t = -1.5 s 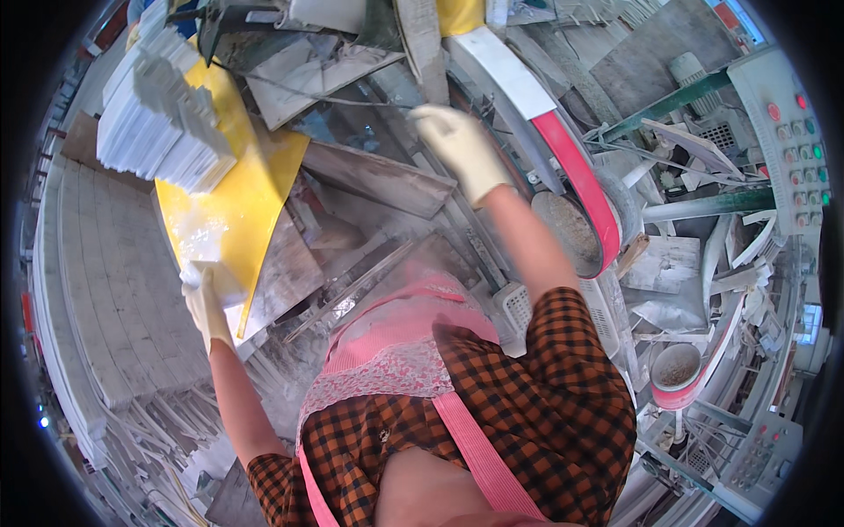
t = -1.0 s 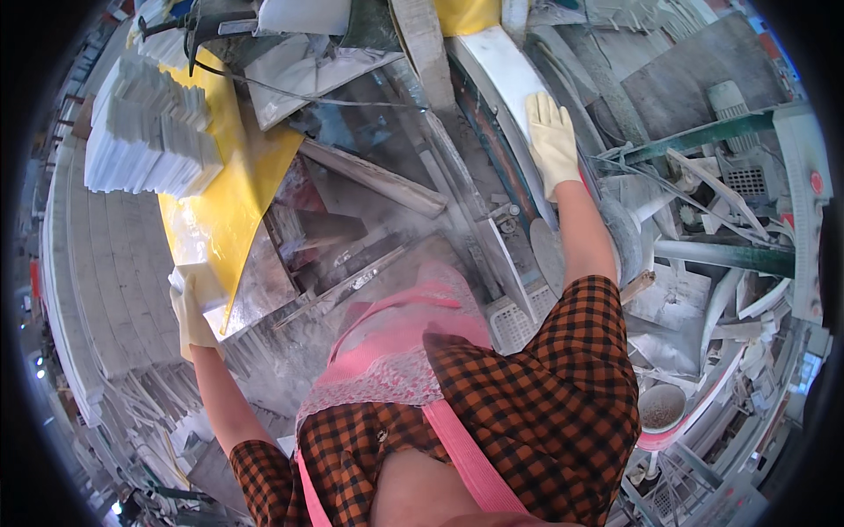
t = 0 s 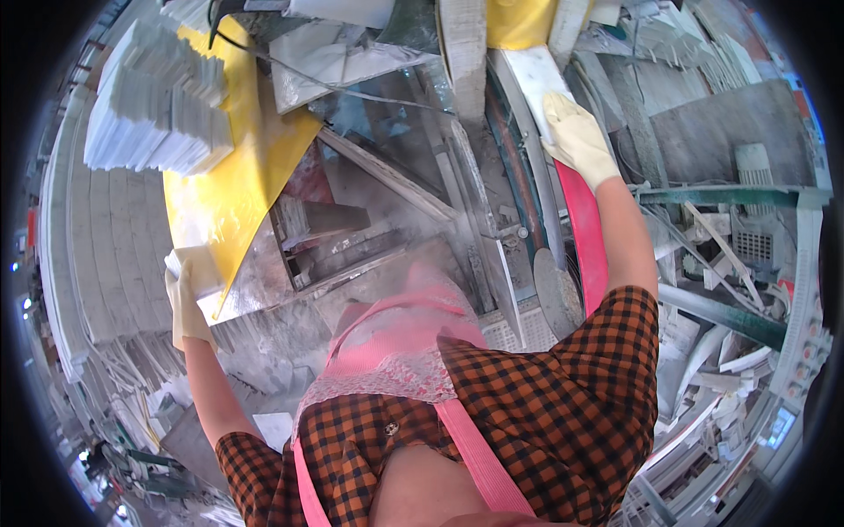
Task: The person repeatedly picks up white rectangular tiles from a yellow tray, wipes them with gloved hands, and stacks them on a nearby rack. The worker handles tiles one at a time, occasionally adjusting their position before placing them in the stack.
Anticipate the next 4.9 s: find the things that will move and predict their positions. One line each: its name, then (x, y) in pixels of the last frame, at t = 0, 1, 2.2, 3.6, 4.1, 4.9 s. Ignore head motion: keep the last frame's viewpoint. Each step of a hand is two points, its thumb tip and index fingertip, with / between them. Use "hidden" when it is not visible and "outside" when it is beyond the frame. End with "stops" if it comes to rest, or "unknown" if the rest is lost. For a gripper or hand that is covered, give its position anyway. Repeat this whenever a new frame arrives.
small stack of white tiles: (195, 270) (216, 256) (222, 244) (225, 254) (225, 245) (219, 267)
white marble tile: (557, 119) (196, 266) hidden hidden hidden hidden
left hand: (187, 253)/(178, 249) (198, 235)/(196, 241) (244, 261)/(201, 227) (240, 261)/(191, 255) (249, 251)/(222, 241) (222, 269)/(195, 273)
right hand: (552, 134)/(547, 94) (215, 247)/(219, 231) (227, 244)/(207, 225) (214, 239)/(218, 218) (220, 235)/(218, 215) (525, 78)/(552, 71)

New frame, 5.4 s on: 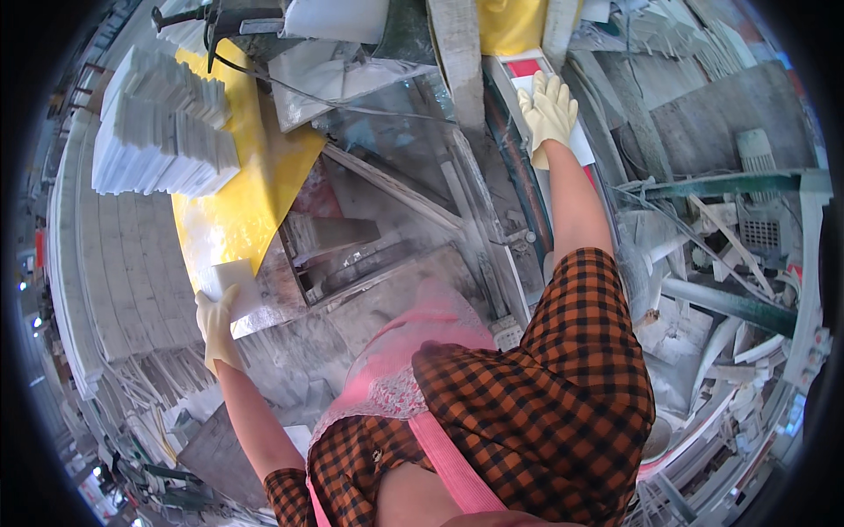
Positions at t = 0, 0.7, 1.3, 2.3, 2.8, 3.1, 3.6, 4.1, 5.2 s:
small stack of white tiles: (231, 285) (229, 273) (230, 276) (231, 266) (227, 266) (239, 270) (240, 262) (236, 265) (232, 284)
white marble tile: (541, 105) (582, 199) (573, 167) (532, 113) (262, 250) (250, 262) hidden hidden hidden
white marble tile: hidden hidden hidden hidden hidden (507, 87) (507, 87) (507, 87) (524, 71)
left hand: (233, 286)/(203, 289) (232, 272)/(217, 275) (231, 274)/(214, 275) (247, 270)/(221, 271) (237, 258)/(231, 259) (241, 267)/(232, 260) (256, 277)/(222, 263) (255, 278)/(228, 282) (239, 294)/(214, 298)
right hand: (522, 94)/(541, 74) (590, 220)/(592, 181) (584, 192)/(585, 161) (514, 131)/(525, 120) (247, 262)/(255, 235) (240, 296)/(251, 237) (271, 300)/(248, 224) (273, 297)/(247, 231) (512, 76)/(539, 63)

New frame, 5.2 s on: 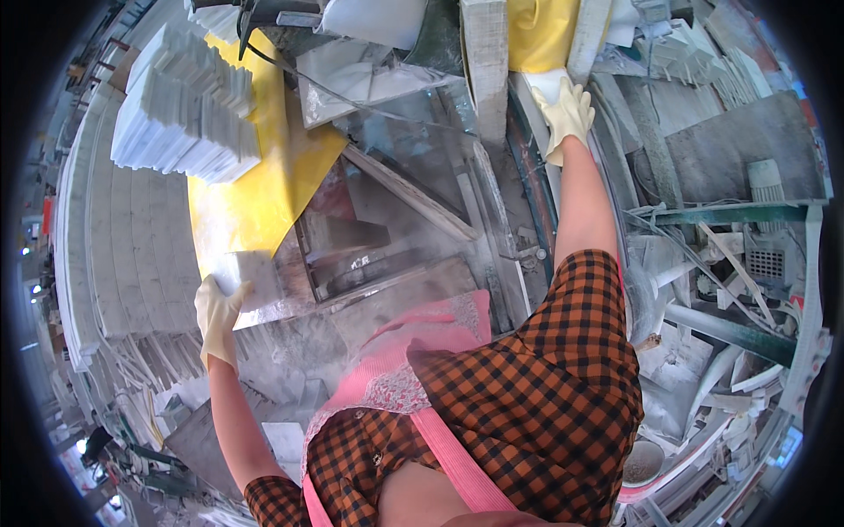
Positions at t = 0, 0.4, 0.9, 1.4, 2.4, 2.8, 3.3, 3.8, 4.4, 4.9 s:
small stack of white tiles: (241, 274) (244, 274) (241, 277) (237, 286) (223, 298) (228, 292) (222, 286) (211, 306) (150, 340) hidden
white marble tile: (547, 90) (564, 129) (582, 188) (565, 165) hidden hidden hidden hidden hidden hidden
left hand: (247, 284)/(222, 285) (246, 280)/(221, 281) (249, 270)/(220, 271) (259, 264)/(232, 271) (275, 275)/(225, 262) (272, 282)/(223, 265) (266, 267)/(246, 272) (245, 275)/(242, 274) (179, 328)/(193, 308) unknown
right hand: (535, 94)/(562, 83) (552, 132)/(571, 112) (584, 213)/(589, 180) (566, 158)/(568, 159) (276, 306)/(286, 241) (288, 292)/(270, 221) (280, 292)/(266, 220) (252, 296)/(233, 234) (219, 225)/(212, 201) unknown

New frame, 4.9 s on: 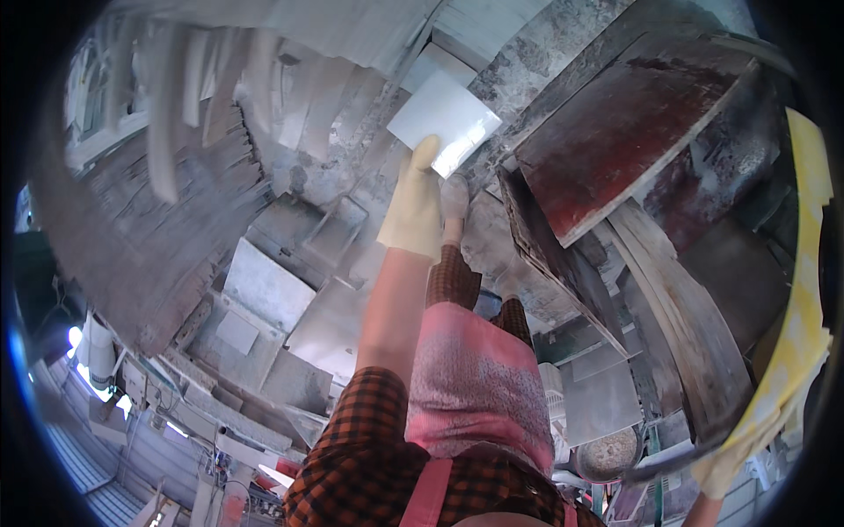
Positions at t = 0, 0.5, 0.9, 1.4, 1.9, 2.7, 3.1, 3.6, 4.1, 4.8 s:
small stack of white tiles: hidden hidden hidden (467, 42) (452, 50) (424, 61) (445, 65) (443, 67) (435, 66) (443, 71)

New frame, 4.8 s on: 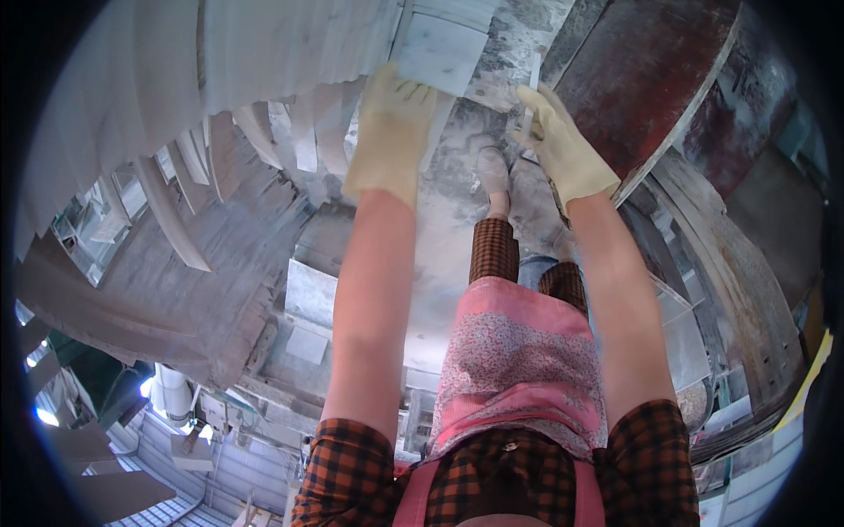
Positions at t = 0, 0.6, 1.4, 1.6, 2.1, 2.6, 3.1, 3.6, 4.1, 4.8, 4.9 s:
white marble tile: (533, 90) (483, 77) (516, 134) (513, 134) (478, 217) (596, 427) hidden (733, 513) (722, 507) (735, 492) (735, 494)
left hand: (397, 73)/(415, 61) (406, 132)/(414, 123) (371, 103)/(376, 103) (380, 108)/(366, 107) (428, 226)/(444, 207) (514, 444)/(560, 337) unknown
right hand: (522, 93)/(525, 80) (491, 46)/(475, 50) (519, 145)/(507, 134) (517, 139)/(507, 128) (452, 265)/(502, 174) (616, 481)/(814, 359) unknown

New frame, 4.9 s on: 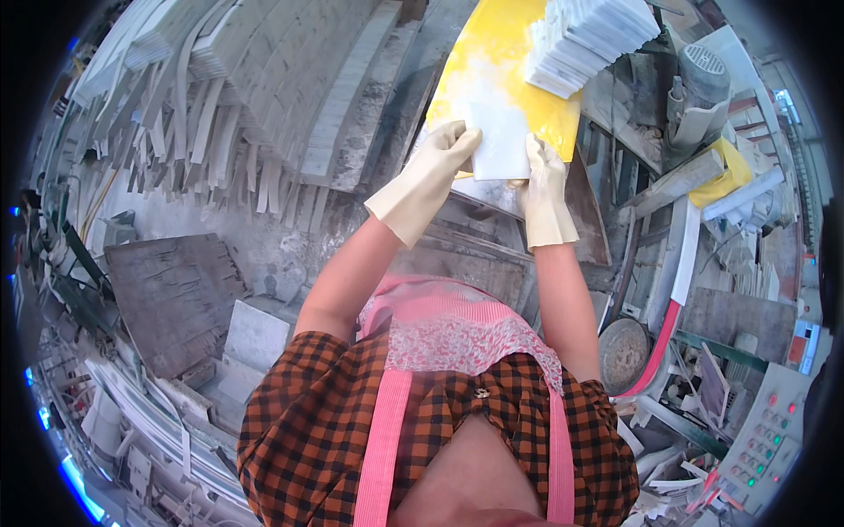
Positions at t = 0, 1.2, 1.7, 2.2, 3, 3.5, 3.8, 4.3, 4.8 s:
white marble tile: (501, 142) (460, 136) (502, 116) (590, 139) outside hidden hidden hidden hidden
white marble tile: hidden hidden hidden hidden hidden (669, 311) (662, 309) (674, 287) (691, 263)
left hand: (483, 129)/(491, 131) (432, 127)/(466, 117) (473, 118)/(486, 107) (574, 148)/(575, 137) outside outside (578, 47)/(572, 62) (579, 203)/(571, 209) (575, 219)/(566, 224)
right hand: (531, 134)/(516, 138) (468, 154)/(479, 94) (534, 120)/(540, 97) (614, 145)/(618, 127) (691, 273)/(689, 263) (662, 335)/(678, 328) (650, 314)/(673, 300) (663, 291)/(677, 275) (681, 264)/(685, 261)

